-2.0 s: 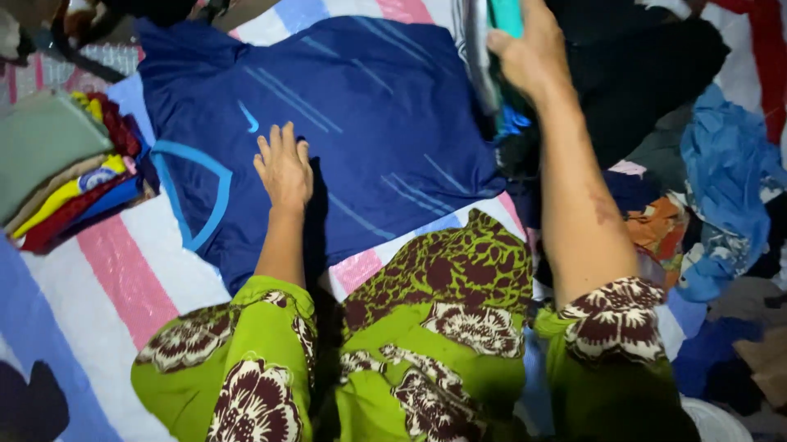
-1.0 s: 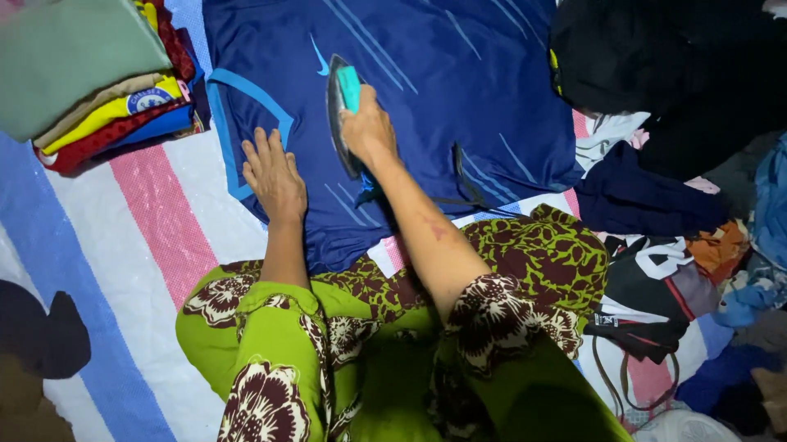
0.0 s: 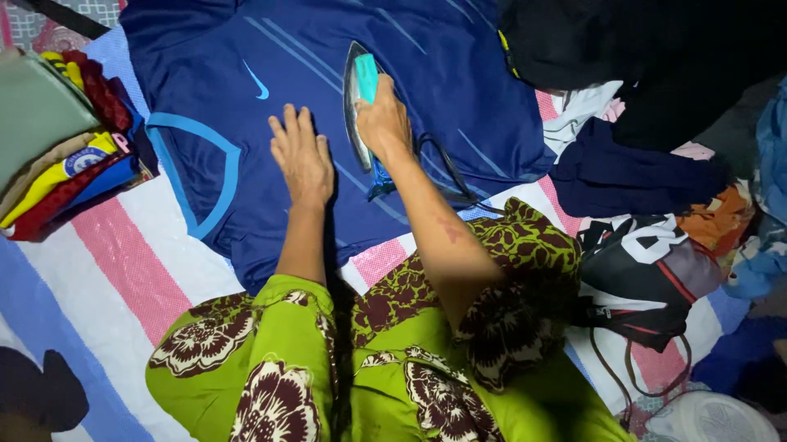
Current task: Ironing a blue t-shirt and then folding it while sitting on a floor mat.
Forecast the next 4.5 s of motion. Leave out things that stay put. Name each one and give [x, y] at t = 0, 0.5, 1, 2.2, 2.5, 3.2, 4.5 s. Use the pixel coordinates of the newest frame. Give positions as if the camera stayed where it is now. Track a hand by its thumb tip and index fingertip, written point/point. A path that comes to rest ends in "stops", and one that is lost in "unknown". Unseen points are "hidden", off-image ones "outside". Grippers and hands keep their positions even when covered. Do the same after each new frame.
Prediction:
blue t-shirt: [338, 117] [338, 117] [338, 117] [272, 137] [282, 131] [307, 113] [321, 149]
teal clothes iron: [365, 108] [416, 75] [458, 58] [492, 73] [529, 40] [559, 26] [485, 73]
left hand: [319, 140]/[300, 111] [347, 123]/[329, 93] [392, 110]/[375, 88] [307, 146]/[292, 128] [417, 144]/[400, 116] [456, 142]/[449, 111] [343, 148]/[348, 139]
right hand: [362, 101]/[379, 82] [409, 67]/[427, 52] [446, 61]/[463, 44] [478, 72]/[490, 59] [508, 52]/[524, 42] [537, 47]/[541, 55] [405, 169]/[404, 165]

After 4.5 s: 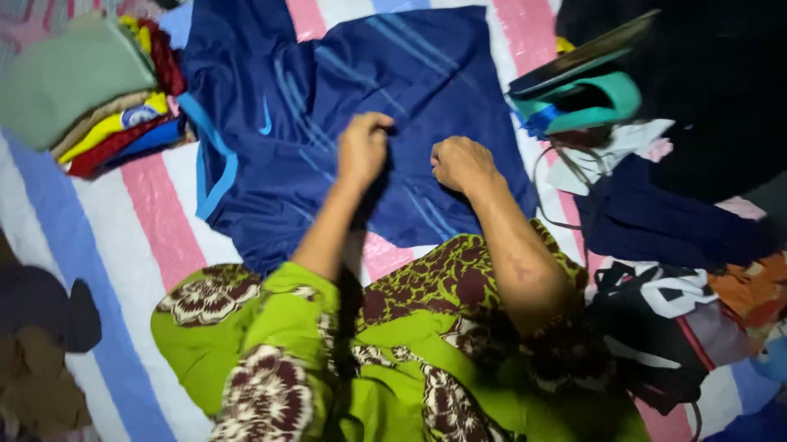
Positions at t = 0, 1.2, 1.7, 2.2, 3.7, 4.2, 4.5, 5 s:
blue t-shirt: [357, 129] [326, 130] [334, 134] [338, 122] [374, 186] [363, 190] [355, 192] [346, 189]
left hand: [379, 131]/[386, 123] [249, 175]/[194, 151] [250, 166]/[223, 162] [277, 164]/[224, 139] [292, 185]/[265, 191] [261, 181]/[262, 187] [218, 192]/[209, 166] [212, 197]/[191, 177]
right hand: [437, 164]/[437, 159] [451, 112]/[456, 100] [433, 142]/[441, 129] [413, 149]/[404, 142] [429, 167]/[436, 136] [436, 149]/[440, 140] [419, 170]/[416, 147] [417, 150]/[417, 145]

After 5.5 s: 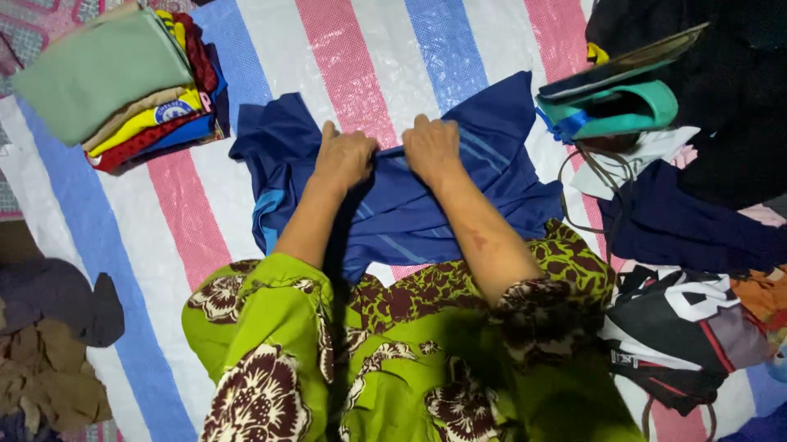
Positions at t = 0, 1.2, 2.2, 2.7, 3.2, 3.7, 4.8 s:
blue t-shirt: [393, 196] outside [386, 120] [376, 121] [385, 133] [385, 148] [391, 142]
left hand: [368, 158]/[369, 154] outside [280, 123]/[281, 123] [279, 181]/[211, 168] [256, 222]/[274, 204] [296, 170]/[301, 131] [313, 237]/[307, 229]
right hand: [413, 143]/[415, 143] outside [514, 150]/[516, 140] [449, 202]/[449, 178] [470, 207]/[467, 202] [495, 173]/[491, 159] [468, 217]/[472, 201]

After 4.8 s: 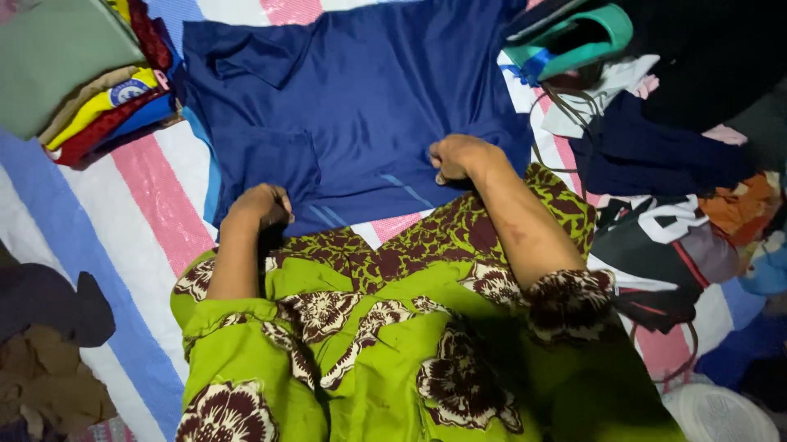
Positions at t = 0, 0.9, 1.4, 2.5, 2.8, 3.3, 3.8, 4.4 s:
blue t-shirt: [357, 117] [339, 129] [358, 146] [372, 178] [373, 179] [379, 183] [363, 190] [380, 181]
left hand: [290, 220]/[284, 214] [187, 36]/[185, 7] [220, 129]/[223, 101] [245, 200]/[236, 195] [313, 214]/[292, 200] [318, 226]/[304, 237] [308, 226]/[286, 205] [294, 219]/[270, 194]
right hand: [440, 182]/[442, 167] [415, 49]/[406, 22] [474, 72]/[478, 82] [511, 140]/[553, 114] [512, 136]/[553, 120] [514, 148]/[549, 129] [491, 151]/[513, 133] [523, 131]/[542, 99]

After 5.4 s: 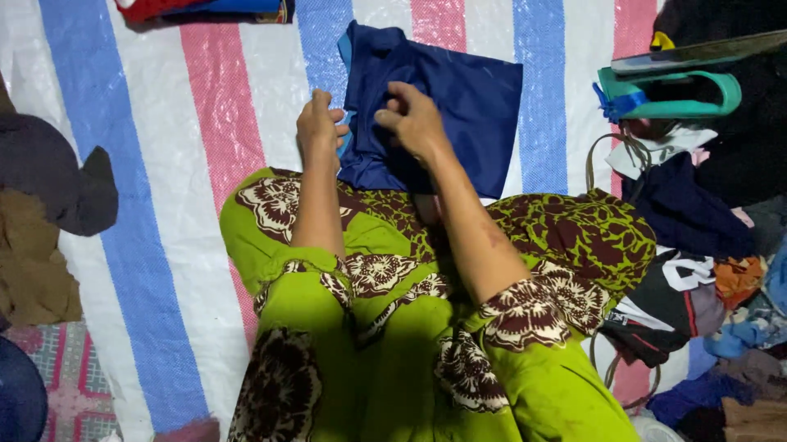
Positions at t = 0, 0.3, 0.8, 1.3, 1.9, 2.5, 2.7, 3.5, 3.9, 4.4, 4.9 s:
blue t-shirt: [433, 113] [434, 116] [436, 115] [442, 134] [444, 125] [441, 120] [441, 122] [398, 117] [388, 119] [391, 125] [453, 42]
left hand: [319, 90]/[332, 96] [376, 97]/[344, 93] [343, 150]/[348, 135] [400, 64]/[376, 77] [372, 72]/[356, 84] [375, 162]/[344, 155] [367, 183]/[354, 155] [290, 102]/[291, 99] [297, 101]/[301, 98] [332, 103]/[328, 94] [346, 116]/[345, 107]
right hand: [380, 117]/[392, 89] [509, 118]/[530, 104] [498, 153]/[521, 154] [526, 101]/[528, 109] [528, 98]/[538, 102] [500, 178]/[520, 172] [502, 169]/[507, 164] [367, 162]/[359, 133] [363, 189]/[354, 165] [409, 145]/[426, 147] [470, 55]/[490, 41]

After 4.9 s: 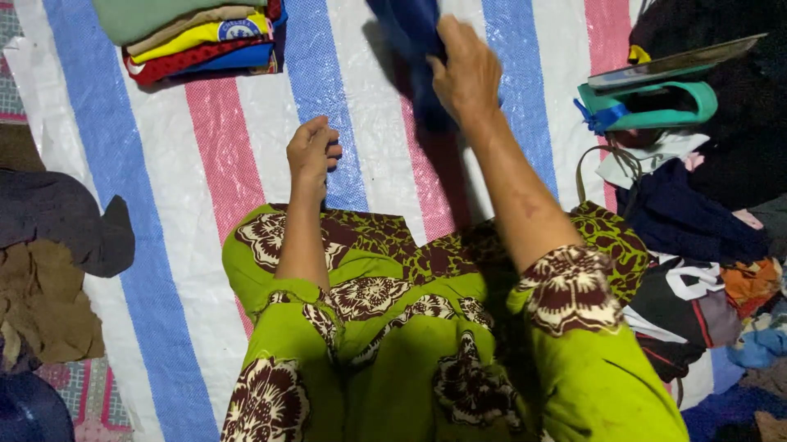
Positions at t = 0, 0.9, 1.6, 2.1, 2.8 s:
blue t-shirt: [416, 49] [410, 109] [398, 134] outside outside
left hand: [326, 127]/[325, 118] [357, 137]/[342, 112] [360, 129]/[356, 132] outside outside
right hand: [434, 59]/[450, 45] [462, 132]/[473, 142] [441, 133]/[438, 125] outside outside

